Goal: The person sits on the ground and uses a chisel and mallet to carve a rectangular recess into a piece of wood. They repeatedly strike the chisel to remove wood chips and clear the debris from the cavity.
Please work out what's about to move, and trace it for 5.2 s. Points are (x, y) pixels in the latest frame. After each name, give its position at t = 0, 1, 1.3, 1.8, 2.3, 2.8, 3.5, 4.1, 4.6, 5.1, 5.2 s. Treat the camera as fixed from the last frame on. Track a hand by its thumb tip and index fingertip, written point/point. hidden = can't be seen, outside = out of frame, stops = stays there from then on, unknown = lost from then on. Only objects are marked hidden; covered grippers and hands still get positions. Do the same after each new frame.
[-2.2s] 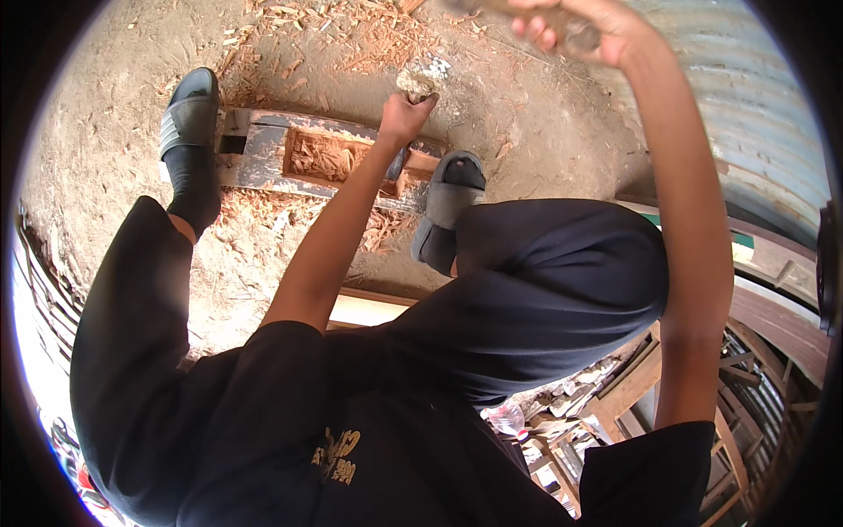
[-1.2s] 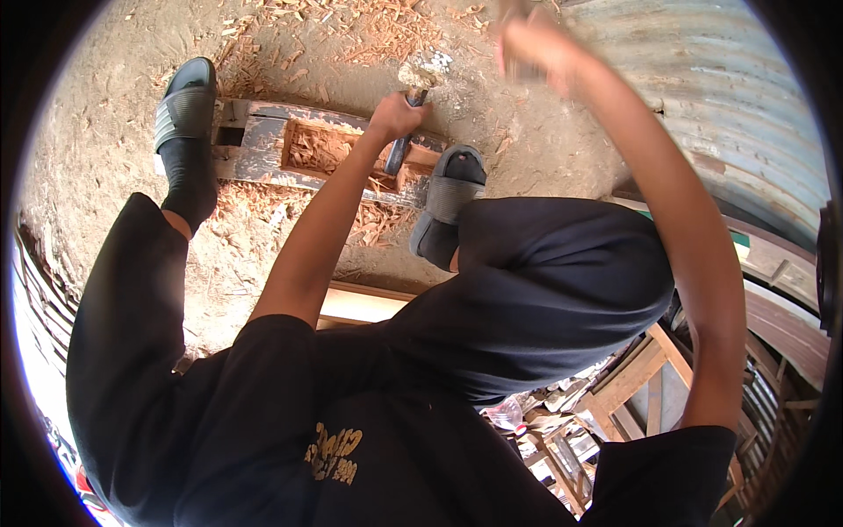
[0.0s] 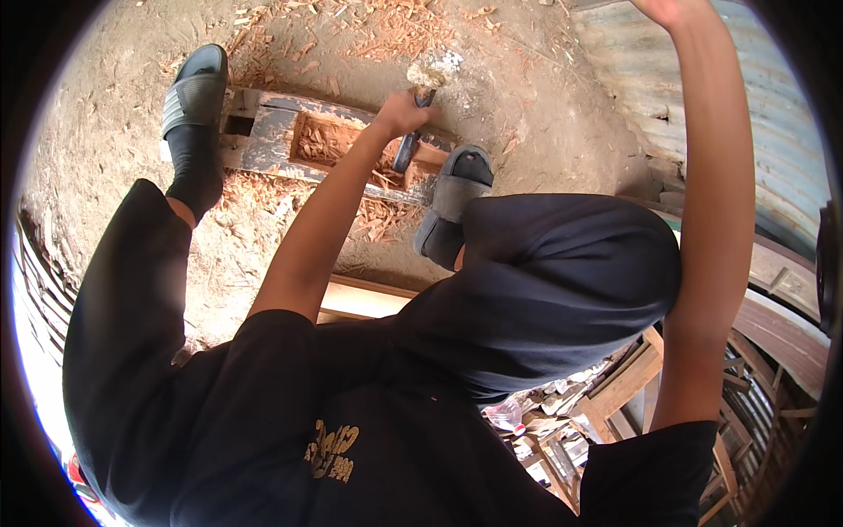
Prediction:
chisel with frayed handle end: (414, 121) (402, 128) (406, 125) (393, 153) (347, 124) (407, 149) (395, 156) (425, 145) (446, 159) stops
wooden-handled hatchet used as mallet: (499, 51) (465, 82) (569, 60) (693, 231) (708, 225) (708, 227) (708, 281) (700, 327) (632, 220) (657, 222) (662, 279)
left hand: (439, 111)/(421, 102) (432, 115)/(417, 103) (442, 100)/(430, 101) (423, 146)/(406, 140) (357, 87)/(353, 95) (382, 100)/(404, 120) (368, 109)/(395, 131) (425, 124)/(430, 121) (478, 171)/(479, 143) (487, 158)/(476, 127) (492, 163)/(483, 132)
right hand: outside (486, 80)/(491, 80) (575, 54)/(558, 67) (723, 218)/(682, 183) (732, 235)/(695, 193) (724, 248)/(694, 214) (722, 293)/(689, 265) (701, 359)/(683, 296) (635, 277)/(614, 221) (632, 273)/(625, 228) (631, 295)/(626, 256)

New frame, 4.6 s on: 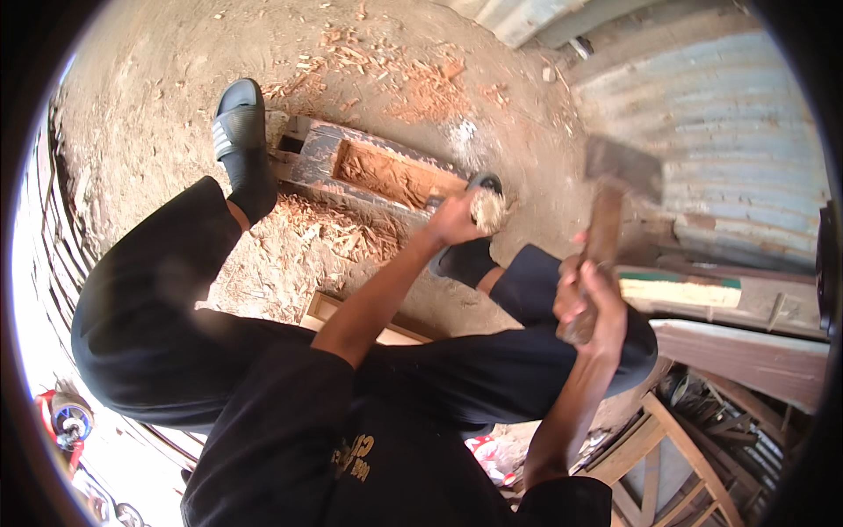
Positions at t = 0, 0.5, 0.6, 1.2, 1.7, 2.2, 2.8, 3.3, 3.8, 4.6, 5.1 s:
wooden-handled hatchet used as mallet: (605, 231) (612, 209) (624, 252) (551, 241) (516, 252) (501, 253) (552, 266) (530, 263) (527, 255) (537, 267) (521, 271)
left hand: (486, 219)/(489, 196) (495, 209)/(488, 183) (499, 212)/(493, 187) (495, 208)/(487, 183) (490, 210)/(490, 179) (485, 211)/(486, 184) (485, 212)/(481, 180) (470, 207)/(462, 171) (502, 182)/(497, 201) (501, 239)/(493, 233) (484, 184)/(477, 195)
right hand: (610, 272)/(592, 238) (597, 248)/(592, 222) (599, 265)/(595, 243) (520, 260)/(519, 266) (485, 268)/(486, 274) (488, 267)/(485, 276) (515, 269)/(515, 272) (505, 268)/(505, 269) (508, 263)/(507, 263) (519, 269)/(516, 270) (503, 274)/(501, 276)

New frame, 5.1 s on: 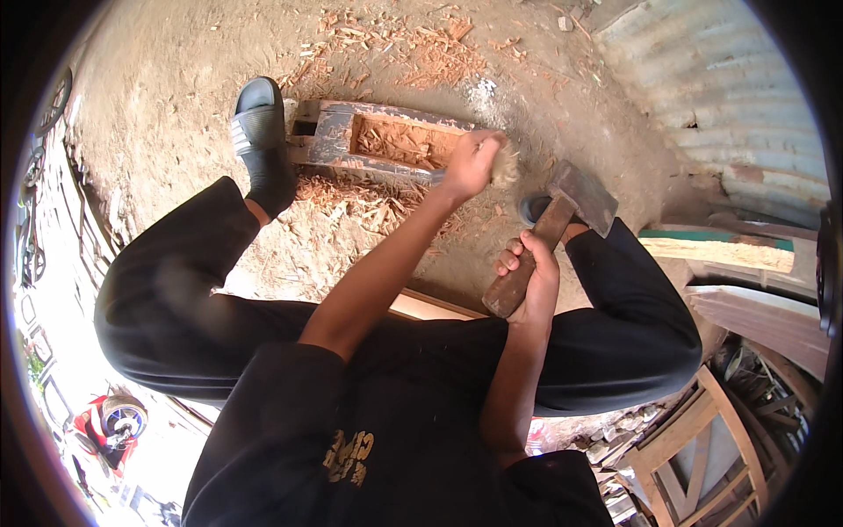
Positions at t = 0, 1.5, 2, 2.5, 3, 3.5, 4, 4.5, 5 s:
chisel with frayed handle end: (477, 166) (487, 163) (490, 159) (490, 161) (486, 162) (488, 165) (491, 163) (500, 176) (473, 138)
wooden-handled hatchet used as mallet: (549, 229) (534, 212) (591, 189) (623, 183) (522, 193) (525, 197) (532, 202) (563, 182) (572, 193)
left hand: (500, 139)/(498, 153) (493, 111)/(502, 147) (491, 126)/(496, 156) (495, 129)/(501, 154) (504, 134)/(506, 160) (502, 137)/(505, 160) (504, 136)/(508, 161) (529, 150)/(522, 174) (472, 117)/(478, 122)
right hand: (529, 234)/(528, 237) (511, 229)/(510, 236) (537, 196)/(539, 211) (583, 190)/(569, 206) (497, 207)/(498, 220) (497, 210)/(501, 221) (503, 218)/(506, 228) (537, 198)/(534, 214) (549, 199)/(536, 210)

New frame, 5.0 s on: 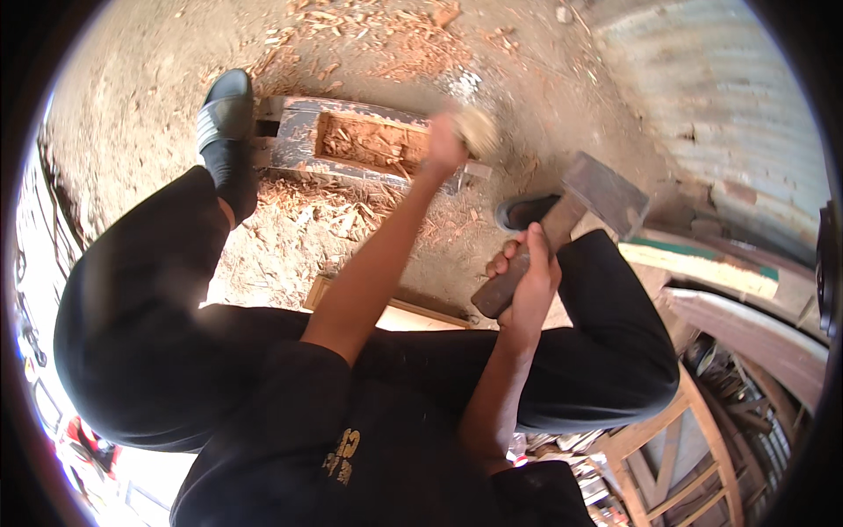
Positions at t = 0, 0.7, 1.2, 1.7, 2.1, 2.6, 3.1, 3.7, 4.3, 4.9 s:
chisel with frayed handle end: (454, 140) (347, 154) (348, 142) (341, 123) (349, 116) (423, 129) (456, 174) (460, 168) stops
wooden-handled hatchet used as mallet: (560, 224) (509, 228) (510, 228) (501, 223) (498, 224) (516, 229) (525, 243) (523, 240) (519, 240) (536, 233)
left hand: (455, 117)/(461, 121) (400, 166)/(393, 164) (390, 162)/(399, 157) (375, 156)/(405, 140) (377, 151)/(403, 143) (442, 95)/(452, 111) (505, 167)/(480, 182) (506, 170)/(493, 178) (499, 166)/(490, 161) (487, 179)/(490, 167)
right hand: (534, 229)/(518, 238) (488, 227)/(476, 240) (490, 227)/(476, 241) (481, 223)/(467, 239) (480, 224)/(466, 239) (497, 224)/(485, 237) (516, 234)/(505, 245) (517, 233)/(505, 245) (513, 234)/(501, 245) (530, 223)/(517, 231)

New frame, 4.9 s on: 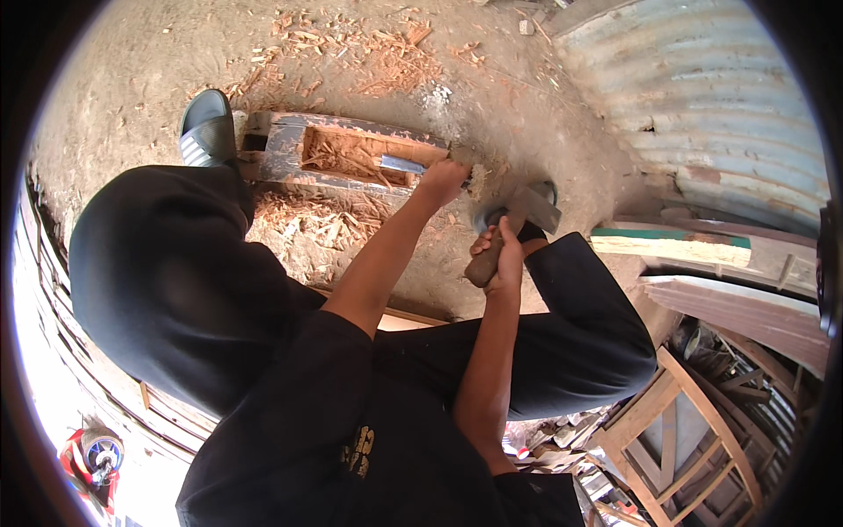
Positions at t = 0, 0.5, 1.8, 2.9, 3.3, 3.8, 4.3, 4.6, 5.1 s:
chisel with frayed handle end: (432, 173) (432, 171) (434, 167) (409, 131) (435, 161) (430, 169) stops
wooden-handled hatchet used as mallet: (510, 227) (489, 223) (508, 222) (489, 215) (482, 213) (487, 217) (496, 222) stops
left hand: (459, 185)/(461, 173) (460, 186)/(465, 171) (461, 179)/(465, 166) (437, 122)/(437, 112) (463, 164)/(460, 147) (465, 183)/(462, 165) (467, 190)/(466, 171) (464, 193)/(466, 175) (463, 189)/(462, 166)
right hand: (503, 218)/(491, 227) (485, 216)/(477, 228) (493, 212)/(485, 220) (488, 198)/(474, 210) (486, 197)/(471, 209) (490, 201)/(475, 213) (499, 206)/(484, 217) stops

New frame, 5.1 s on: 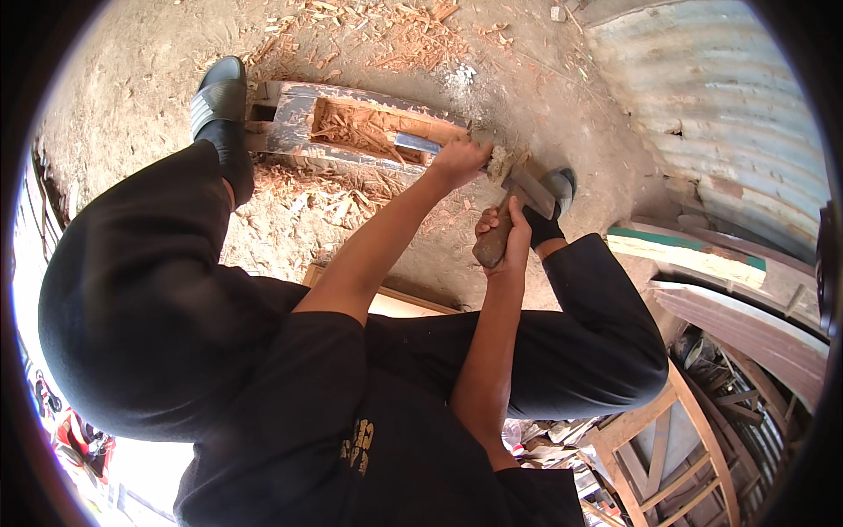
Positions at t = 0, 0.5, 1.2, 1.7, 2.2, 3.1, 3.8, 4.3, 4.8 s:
chisel with frayed handle end: (450, 152) (449, 152) (446, 150) (446, 151) (441, 151) (497, 158) stops
wooden-handled hatchet used as mallet: (511, 213) (530, 219) (508, 207) (540, 217) (571, 230) (494, 197) (569, 237) (687, 455) (537, 290)
wood block with rectangular recess: (354, 128) (354, 128) (354, 128) (354, 128) (354, 128) (362, 126) (428, 138) (422, 133) (449, 143)
left hand: (482, 174)/(484, 151) (484, 169)/(493, 138) (477, 164)/(488, 131) (475, 166)/(487, 134) (472, 166)/(485, 135) (383, 173)/(400, 92) (414, 167)/(449, 106) (417, 134)/(406, 84) (264, 82)/(261, 69)
right hand: (518, 198)/(499, 208) (533, 202)/(516, 212) (497, 206)/(491, 215) (526, 207)/(519, 214) (551, 208)/(550, 213) (472, 205)/(469, 211) (552, 236)/(545, 236) (677, 461)/(690, 433) (528, 298)/(525, 301)

